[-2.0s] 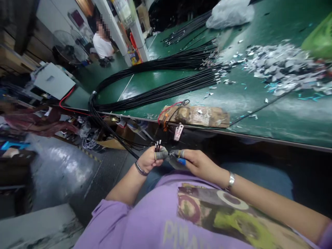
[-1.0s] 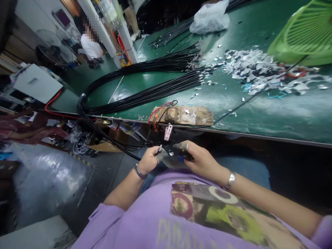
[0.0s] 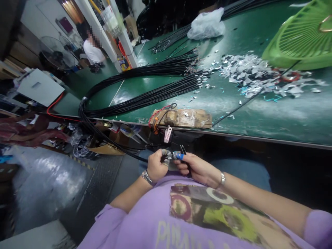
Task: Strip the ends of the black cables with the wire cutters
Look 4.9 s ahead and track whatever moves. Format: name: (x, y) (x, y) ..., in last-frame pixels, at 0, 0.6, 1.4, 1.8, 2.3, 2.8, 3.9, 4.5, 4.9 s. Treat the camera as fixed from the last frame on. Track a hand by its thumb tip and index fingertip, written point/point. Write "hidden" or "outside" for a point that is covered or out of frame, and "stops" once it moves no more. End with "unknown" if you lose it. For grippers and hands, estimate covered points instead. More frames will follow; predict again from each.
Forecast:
small black wire cutters: (184, 154) (190, 152) (180, 166) (180, 154) (189, 153) (192, 155) (172, 158) stops
left hand: (166, 159)/(170, 156) (165, 155)/(166, 156) (168, 153)/(165, 155) (169, 154)/(164, 158) (176, 161)/(170, 167) (171, 162)/(172, 161) (164, 156)/(163, 159) (165, 159)/(162, 163) (164, 159)/(162, 163)
right hand: (174, 156)/(179, 160) (176, 155)/(185, 161) (171, 168)/(176, 169) (173, 155)/(174, 155) (177, 155)/(178, 159) (179, 153)/(181, 160) (172, 161)/(168, 164) (171, 163)/(168, 167) (170, 162)/(167, 167)

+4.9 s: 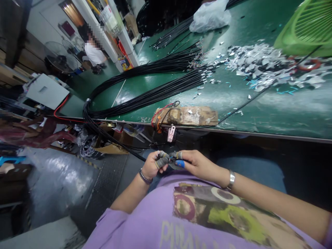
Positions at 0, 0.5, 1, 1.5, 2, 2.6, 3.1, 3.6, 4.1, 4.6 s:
small black wire cutters: (175, 158) (179, 155) (178, 155) (180, 157) (180, 158) (185, 157) (185, 148) (187, 160) (188, 152) (187, 153)
left hand: (168, 158)/(166, 162) (166, 158)/(166, 161) (172, 163)/(170, 167) (174, 161)/(170, 164) (177, 167)/(170, 169) (171, 158)/(172, 156) (176, 157)/(169, 163) (176, 152)/(170, 159) (183, 161)/(174, 165) (177, 158)/(171, 164)
right hand: (174, 162)/(171, 167) (175, 159)/(176, 160) (172, 157)/(177, 161) (174, 160)/(179, 161) (171, 161)/(178, 164) (188, 160)/(189, 161) (175, 152)/(179, 153) (184, 162)/(184, 164) (179, 153)/(188, 159) (177, 158)/(182, 159)

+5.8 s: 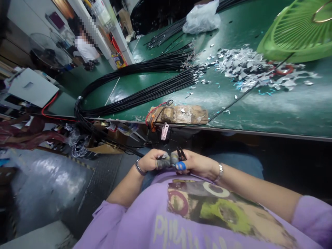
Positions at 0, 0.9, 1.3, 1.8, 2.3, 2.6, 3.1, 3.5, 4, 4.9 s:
small black wire cutters: (181, 154) (179, 156) (183, 148) (179, 152) (177, 158) (178, 155) (175, 159) (175, 162) stops
left hand: (173, 163)/(164, 165) (172, 165)/(164, 166) (163, 156)/(159, 159) (167, 159)/(161, 162) (170, 164)/(162, 163) (171, 169)/(164, 167) (168, 165)/(168, 165) (168, 166)/(168, 164) (168, 166)/(165, 165) (169, 167)/(165, 166)
right hand: (171, 162)/(178, 164) (173, 164)/(179, 166) (175, 152)/(181, 155) (168, 158)/(172, 160) (169, 163)/(173, 165) (167, 162)/(173, 162) (177, 162)/(175, 166) (175, 167)/(178, 172) (174, 165)/(178, 171) (173, 166)/(178, 171)

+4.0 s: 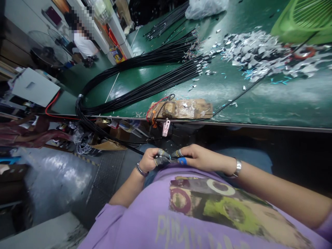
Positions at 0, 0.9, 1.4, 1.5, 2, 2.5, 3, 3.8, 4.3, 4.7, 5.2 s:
small black wire cutters: (175, 158) (175, 159) (173, 159) (173, 158) (175, 148) (176, 158) (176, 150) (178, 143) (176, 144) (178, 148) (179, 148)
left hand: (170, 162)/(167, 161) (171, 163)/(167, 162) (167, 162)/(165, 162) (167, 162)/(165, 162) (165, 162)/(163, 162) (173, 159)/(166, 159) (174, 163)/(167, 162) (169, 153)/(163, 157) stops
right hand: (176, 161)/(180, 167) (174, 162)/(180, 167) (173, 163)/(178, 168) (173, 163)/(178, 168) (170, 156)/(171, 154) (175, 159)/(172, 161) (171, 157)/(176, 156) (168, 149)/(170, 146) (169, 146)/(172, 149) (171, 148)/(173, 151) (169, 149)/(173, 152)

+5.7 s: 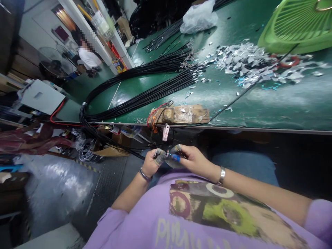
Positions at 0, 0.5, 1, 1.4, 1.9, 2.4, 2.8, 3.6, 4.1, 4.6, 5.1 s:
small black wire cutters: (177, 154) (178, 150) (175, 155) (175, 160) (176, 162) (178, 160) (178, 159) (175, 152) (179, 157) (180, 158) (180, 148)
left hand: (166, 155)/(163, 160) (167, 156)/(164, 161) (166, 157)/(166, 159) (167, 160)/(167, 159) (167, 162)/(168, 162) (166, 165)/(165, 167) (166, 165)/(164, 170) (167, 166)/(165, 167) (166, 166)/(166, 164) (170, 168)/(170, 162) (168, 161)/(169, 158)
right hand: (170, 156)/(173, 157) (170, 153)/(173, 156) (175, 158)/(172, 161) (173, 165)/(171, 167) (175, 167)/(174, 171) (181, 164)/(181, 170) (179, 163)/(178, 167) (172, 157)/(173, 156) (182, 159)/(174, 160) (183, 159)/(180, 160) (183, 155)/(178, 152)

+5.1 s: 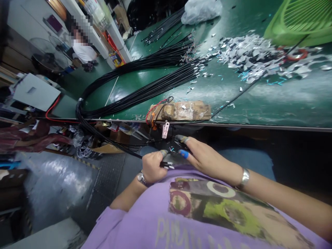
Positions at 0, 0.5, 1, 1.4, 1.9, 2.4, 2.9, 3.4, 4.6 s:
small black wire cutters: (180, 145) (180, 153) (179, 153) (178, 153) (179, 152) (178, 152) (177, 154) (177, 147) (176, 152)
right hand: (183, 152)/(178, 149) (190, 156)/(185, 158) (188, 156)/(185, 158) (188, 155)/(186, 160) (181, 157)/(178, 159) (179, 158)/(173, 158) (179, 158)/(174, 161) (175, 153)/(171, 149) (172, 158)/(178, 157)

